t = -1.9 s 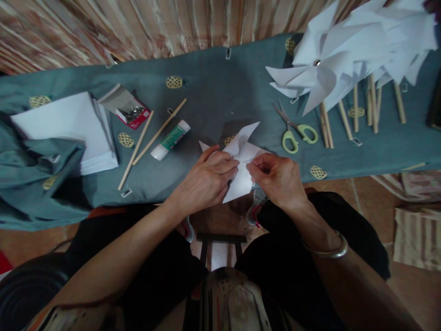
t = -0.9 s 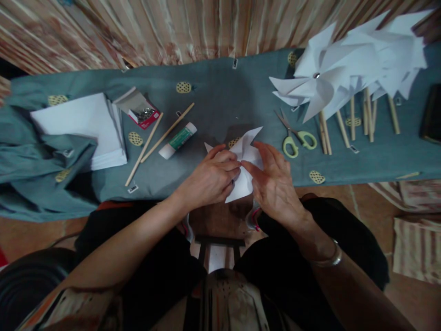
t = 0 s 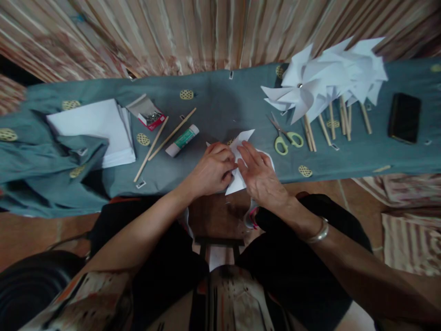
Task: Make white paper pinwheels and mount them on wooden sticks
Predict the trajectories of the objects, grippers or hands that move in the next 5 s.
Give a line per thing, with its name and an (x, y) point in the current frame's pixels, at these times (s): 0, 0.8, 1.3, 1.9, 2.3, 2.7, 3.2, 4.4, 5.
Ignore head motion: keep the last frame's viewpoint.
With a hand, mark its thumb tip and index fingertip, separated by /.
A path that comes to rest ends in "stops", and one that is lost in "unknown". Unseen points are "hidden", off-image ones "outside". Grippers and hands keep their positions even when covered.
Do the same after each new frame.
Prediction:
white paper pinwheel: (237, 162) (240, 159) (240, 159) (239, 161) (239, 161) (235, 161) (235, 161) (234, 144) (232, 142)
left hand: (230, 172)/(238, 171) (240, 166)/(238, 168) (238, 166)/(236, 168) (239, 166)/(237, 168) (232, 165)/(237, 155) (210, 166)/(211, 150) (226, 171)/(208, 143) (243, 154)/(236, 146) (235, 148)/(228, 144)
right hand: (243, 170)/(233, 161) (248, 173)/(234, 160) (253, 173)/(239, 159) (251, 172)/(238, 159) (247, 170)/(236, 165) (249, 175)/(236, 165) (247, 179)/(238, 164) (243, 178)/(232, 148) (244, 175)/(236, 143)

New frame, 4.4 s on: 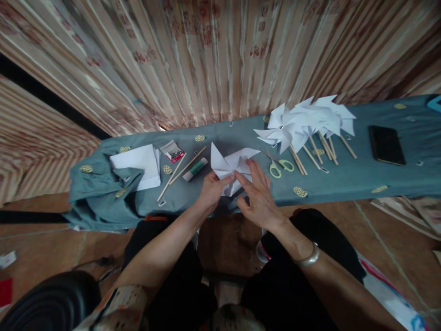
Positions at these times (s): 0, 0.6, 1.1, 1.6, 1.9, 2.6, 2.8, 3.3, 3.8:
right hand: (243, 196)/(232, 172) (243, 192)/(234, 168) (248, 169)/(251, 157) (240, 174)/(245, 164) (240, 175)/(244, 164) (237, 178)/(242, 164) (236, 178)/(241, 167) (236, 179)/(238, 173) (235, 171)/(239, 164)

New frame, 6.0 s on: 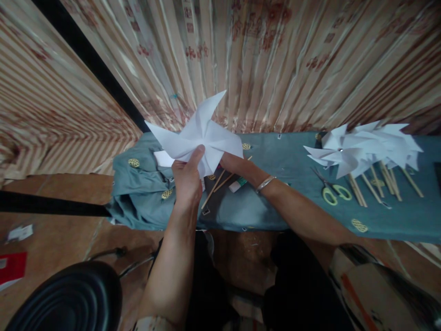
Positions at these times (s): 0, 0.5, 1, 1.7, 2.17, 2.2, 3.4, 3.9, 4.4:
white paper pinwheel: (203, 142) (202, 142) (210, 142) (254, 144) (267, 154) (267, 153) (303, 167) (306, 172) (305, 172)
small metal thumbtack: hidden hidden hidden (272, 183) (271, 184) (271, 184) (316, 175) (311, 177) (309, 178)
left hand: (206, 144)/(199, 138) (205, 143)/(200, 138) (214, 145)/(206, 138) (259, 147)/(250, 143) (271, 155)/(265, 155) (271, 155)/(265, 155) (302, 172)/(302, 174) (307, 176)/(305, 178) (307, 178)/(304, 180)
right hand: (213, 149)/(211, 152) (219, 157)/(211, 156) unknown

